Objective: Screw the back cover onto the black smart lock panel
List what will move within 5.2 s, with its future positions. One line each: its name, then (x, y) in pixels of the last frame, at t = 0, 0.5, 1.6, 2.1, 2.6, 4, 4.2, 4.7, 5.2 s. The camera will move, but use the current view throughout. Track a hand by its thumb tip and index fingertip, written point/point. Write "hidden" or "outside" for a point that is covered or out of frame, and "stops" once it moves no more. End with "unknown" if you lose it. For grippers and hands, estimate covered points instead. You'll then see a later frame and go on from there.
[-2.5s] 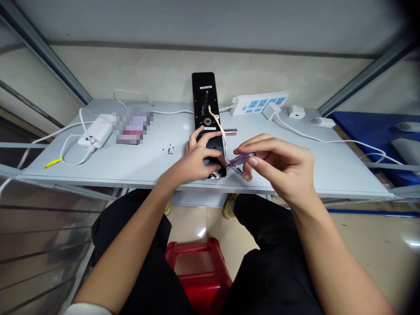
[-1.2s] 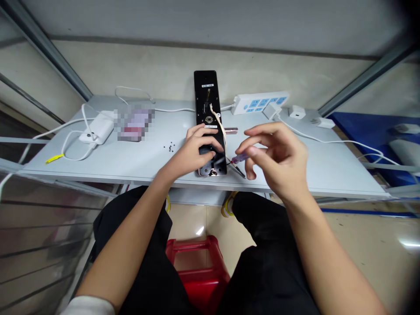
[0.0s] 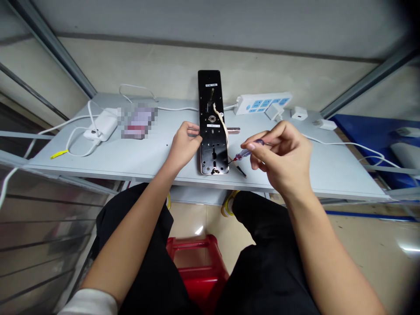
purple-handled screwdriver: (244, 153) (242, 154) (217, 141) (180, 143) (181, 140) (237, 119) stops
small black screw: hidden hidden hidden hidden (172, 149) (204, 127) (203, 127) (202, 128) (202, 131)
left hand: (200, 139)/(199, 130) (202, 141)/(199, 132) (171, 138)/(170, 140) (165, 146)/(172, 146) (169, 152)/(178, 147) (205, 128)/(199, 126) (204, 128)/(198, 127) (204, 133)/(197, 130) (193, 132)/(192, 125)
right hand: (244, 144)/(265, 145) (243, 146)/(253, 146) (226, 131)/(235, 129) (179, 141)/(189, 138) (183, 136)/(193, 133) (263, 107)/(263, 112) (263, 107)/(263, 112) (256, 111)/(259, 106) (255, 112)/(264, 114)

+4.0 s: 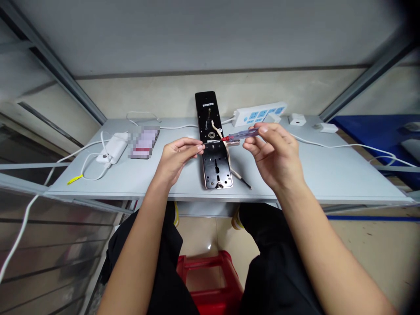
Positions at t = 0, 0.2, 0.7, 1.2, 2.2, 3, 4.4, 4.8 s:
purple-handled screwdriver: (234, 137) (234, 137) (233, 137) (234, 138) (219, 148) (218, 149) (211, 148) (211, 148)
small black screw: (204, 146) (203, 146) (203, 148) (203, 151) (202, 161) stops
left hand: (205, 147)/(200, 145) (204, 148)/(199, 146) (205, 151)/(199, 148) (194, 151)/(194, 144) (202, 164)/(206, 160) stops
right hand: (256, 126)/(257, 130) (256, 127)/(257, 130) (250, 131)/(253, 124) (249, 132)/(258, 132) (225, 147)/(235, 142) (223, 148)/(234, 143) (209, 141)/(220, 139) (211, 140)/(216, 136)

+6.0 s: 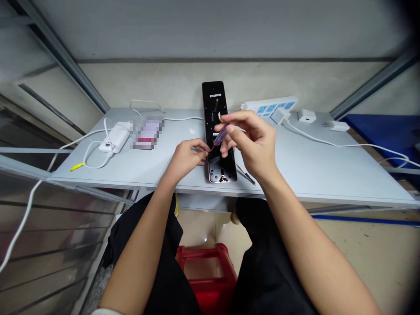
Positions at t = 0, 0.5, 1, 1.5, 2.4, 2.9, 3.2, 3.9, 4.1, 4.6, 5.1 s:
left hand: (207, 154)/(210, 153) (208, 155)/(211, 154) (206, 157)/(205, 151) (214, 161)/(212, 160) (215, 161)/(212, 161) (215, 161)/(212, 161) (214, 161)/(212, 161) (213, 160)/(212, 162) (214, 160)/(213, 163) (211, 160)/(209, 150) (208, 159)/(212, 153)
right hand: (221, 127)/(225, 124) (218, 126)/(227, 127) (218, 129)/(227, 127) (219, 142)/(222, 142) (216, 141)/(216, 149) (221, 140)/(216, 147) (215, 141)/(216, 144) (215, 138)/(222, 137) (211, 135)/(228, 137) (228, 137)/(222, 139) (225, 139)/(218, 144)

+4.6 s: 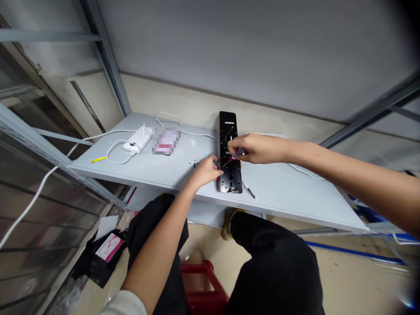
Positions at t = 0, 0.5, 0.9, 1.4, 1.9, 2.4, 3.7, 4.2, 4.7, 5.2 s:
right hand: (242, 157)/(238, 158) (240, 158)/(235, 161) (235, 158)/(234, 161) (236, 158)/(236, 161) (231, 158)/(238, 160) (230, 157)/(236, 157) (238, 156)/(239, 161) (234, 161)/(238, 165) (237, 158)/(240, 160) (234, 160)/(239, 164)

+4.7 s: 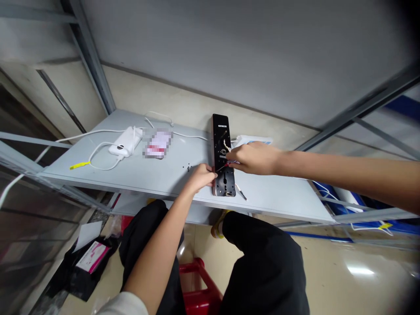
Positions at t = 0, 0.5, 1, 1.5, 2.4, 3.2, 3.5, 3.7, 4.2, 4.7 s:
purple-handled screwdriver: (228, 163) (227, 164) (228, 163) (227, 164) (235, 156) (204, 152) (232, 147) (246, 153) (249, 162) (247, 161)
left hand: (218, 176)/(216, 172) (217, 175)/(215, 172) (218, 176)/(215, 171) (217, 176)/(215, 172) (214, 171)/(215, 172) (219, 172)/(216, 168) (215, 170)/(215, 172) (215, 169)/(214, 172) (214, 165)/(215, 161) (228, 157)/(227, 156)
right hand: (231, 162)/(234, 165) (229, 165)/(233, 168) (231, 164)/(233, 167) (229, 164)/(233, 168) (236, 155)/(238, 153) (204, 153)/(205, 151) (235, 147)/(237, 146) (253, 154)/(254, 155) (256, 162)/(256, 163) (253, 160)/(253, 162)

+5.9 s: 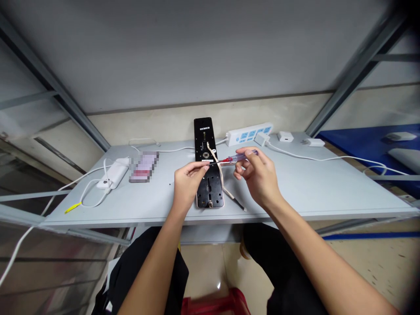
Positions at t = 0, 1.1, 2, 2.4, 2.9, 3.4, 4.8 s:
purple-handled screwdriver: (232, 158) (233, 159) (228, 162) (227, 163) (226, 164) stops
small black screw: (209, 164) (209, 177) (218, 175) stops
left hand: (209, 167)/(209, 164) (200, 173)/(206, 168) (210, 182)/(217, 178) stops
right hand: (243, 150)/(239, 154) (239, 155)/(243, 153) (227, 162)/(233, 158) (225, 162)/(231, 158) (224, 165)/(230, 161) (223, 166)/(229, 161) (222, 167)/(229, 162)

